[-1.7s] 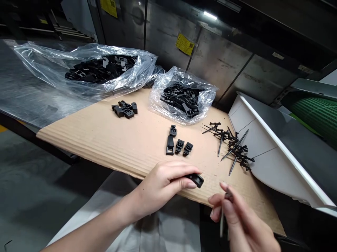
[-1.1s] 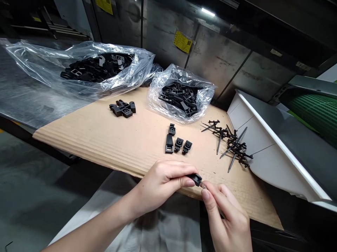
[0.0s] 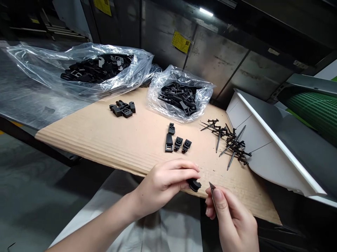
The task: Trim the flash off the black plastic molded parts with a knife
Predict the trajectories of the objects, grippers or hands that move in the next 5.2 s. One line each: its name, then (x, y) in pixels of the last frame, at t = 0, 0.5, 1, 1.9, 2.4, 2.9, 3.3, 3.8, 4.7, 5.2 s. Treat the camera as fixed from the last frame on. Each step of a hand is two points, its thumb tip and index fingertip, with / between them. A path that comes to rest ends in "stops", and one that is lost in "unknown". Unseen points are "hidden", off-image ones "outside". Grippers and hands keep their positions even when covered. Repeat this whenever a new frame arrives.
small black plastic clip: (194, 185) (195, 189) (196, 184) (196, 183) (195, 182) (194, 182) (196, 181) (197, 184) (196, 180) (202, 190)
metal trimming knife: (212, 188) (203, 191) (214, 225) (201, 193) (218, 193) (220, 192) (212, 201) (213, 198) (197, 218) (209, 213)
left hand: (189, 181)/(204, 181) (190, 183)/(205, 186) (193, 182)/(204, 180) (195, 178)/(195, 190) (194, 177)/(195, 191) (194, 175)/(195, 189) (193, 179)/(203, 180) (194, 182)/(204, 182) (202, 182)/(207, 182) (205, 179)/(197, 188)
right hand: (214, 194)/(203, 203) (206, 196)/(197, 204) (204, 210)/(193, 220) (198, 201)/(191, 202) (206, 191)/(207, 183) (211, 190)/(211, 181) (207, 205)/(207, 189) (211, 206)/(208, 193) (192, 197)/(201, 188) (209, 192)/(205, 186)

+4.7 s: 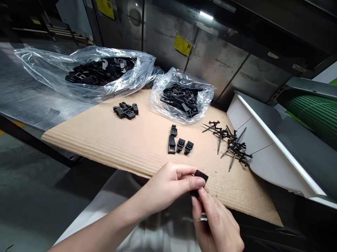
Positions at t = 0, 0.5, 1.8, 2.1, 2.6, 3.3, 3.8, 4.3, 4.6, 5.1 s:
small black plastic clip: (200, 181) (206, 190) (198, 180) (196, 184) (196, 181) (196, 182) (195, 185) (196, 183) (196, 184) (194, 177)
metal trimming knife: (202, 218) (214, 213) (208, 192) (217, 184) (206, 189) (205, 191) (210, 184) (207, 190) (205, 189) (212, 188)
left hand: (206, 182)/(210, 183) (209, 180)/(201, 189) (198, 181)/(203, 183) (198, 183)/(202, 187) (199, 182)/(200, 184) (198, 183)/(199, 188) (195, 183)/(199, 192) (196, 184)/(198, 190) (198, 184)/(199, 191) (193, 174)/(197, 176)
right hand: (196, 198)/(205, 188) (213, 192)/(209, 187) (205, 201)/(197, 191) (213, 188)/(206, 184) (203, 199)/(195, 194) (204, 201)/(194, 197) (210, 193)/(202, 195) (205, 200)/(197, 197) (204, 198)/(197, 198) (210, 195)/(200, 189)

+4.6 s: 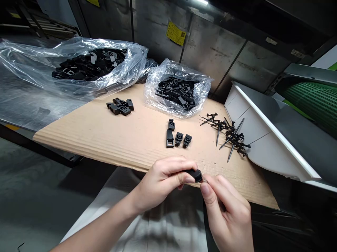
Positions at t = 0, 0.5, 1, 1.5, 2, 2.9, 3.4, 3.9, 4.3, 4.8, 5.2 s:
small black plastic clip: (195, 175) (192, 169) (187, 172) (186, 171) (188, 172) (190, 173) (191, 173) (190, 172) (191, 172) (194, 177) (191, 169)
metal trimming knife: (204, 180) (211, 178) (196, 178) (186, 178) (207, 202) (202, 177) (203, 177) (210, 207) (206, 202) (202, 206) (212, 181)
left hand: (196, 175)/(198, 182) (192, 166)/(196, 168) (189, 161)/(190, 176) (190, 162)/(190, 174) (193, 175)/(195, 173) (195, 179)/(197, 176) (196, 179)/(197, 176) (195, 178)/(198, 174) (195, 177)/(200, 173) (202, 190)/(209, 171) (197, 181)/(196, 160)
right hand: (203, 188)/(196, 189) (209, 185)/(199, 180) (198, 178)/(191, 193) (187, 185)/(181, 200) (206, 186)/(199, 181) (203, 183)/(192, 187) (203, 183)/(195, 188) (207, 184)/(197, 185) (204, 175)/(200, 168) (199, 179)/(195, 173) (213, 190)/(208, 177)

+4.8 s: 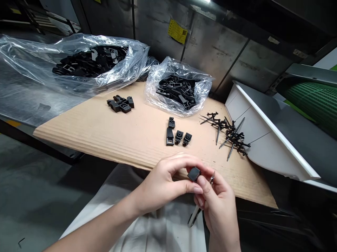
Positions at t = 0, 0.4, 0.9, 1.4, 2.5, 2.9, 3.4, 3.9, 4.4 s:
small black plastic clip: (194, 174) (190, 167) (193, 173) (192, 169) (190, 175) (190, 173) (191, 175) stops
metal trimming knife: (201, 204) (212, 179) (201, 180) (214, 191) (212, 196) (207, 193) (209, 202) (199, 181) (207, 186)
left hand: (201, 188)/(208, 169) (196, 179)/(196, 158) (189, 172)/(197, 174) (193, 176)/(200, 163) (190, 176)/(202, 172) (192, 175)/(199, 170) (194, 176)/(202, 172) (189, 173)/(198, 168) (193, 174)/(200, 169)
right hand: (198, 177)/(194, 171) (212, 188)/(207, 175) (203, 184)/(194, 182) (209, 202)/(203, 185) (211, 201)/(214, 183) (206, 200)/(206, 181) (206, 206)/(203, 187) (199, 190)/(195, 183) (213, 193)/(207, 188)

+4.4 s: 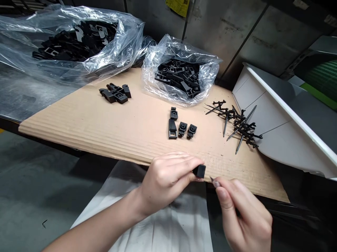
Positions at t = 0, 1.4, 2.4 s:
small black plastic clip: (200, 171) (200, 174) (198, 180)
metal trimming knife: (215, 182) (209, 183) (215, 198)
left hand: (200, 170)/(207, 165) (196, 173)/(206, 170) (206, 188)/(214, 177)
right hand: (221, 189)/(215, 184) (213, 189)/(207, 182) (214, 195)/(205, 175)

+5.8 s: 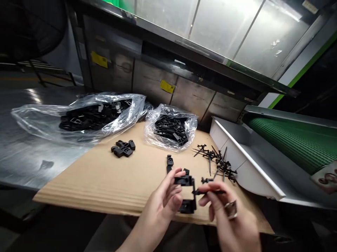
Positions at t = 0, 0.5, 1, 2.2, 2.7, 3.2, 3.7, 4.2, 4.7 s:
metal trimming knife: (231, 209) (226, 216) (231, 238) (193, 195) (195, 191) (197, 205) (206, 211) (199, 208) (208, 216)
small black plastic clip: (184, 181) (162, 174) (158, 178) stops
long black plastic lever part: (186, 206) (184, 200) (183, 195) (185, 198) (185, 196) (181, 199) (188, 200) stops
black plastic sprue runner: (204, 191) (198, 199) (201, 191) hidden hidden hidden hidden hidden hidden
left hand: (179, 188)/(178, 167) (169, 169)/(166, 160) (187, 190)/(187, 185) (182, 199)/(186, 202) (178, 201)/(189, 195) (176, 192)/(182, 191) (182, 197)/(184, 188) (183, 188)/(189, 196) (185, 190)/(190, 196)
right hand: (210, 193)/(204, 187) (207, 203)/(202, 202) (213, 208)/(205, 196) (198, 200)/(192, 197) (195, 195)/(188, 188) (204, 214)/(196, 204) (194, 208)/(199, 227) (208, 216)/(200, 206) (203, 216)/(192, 203)

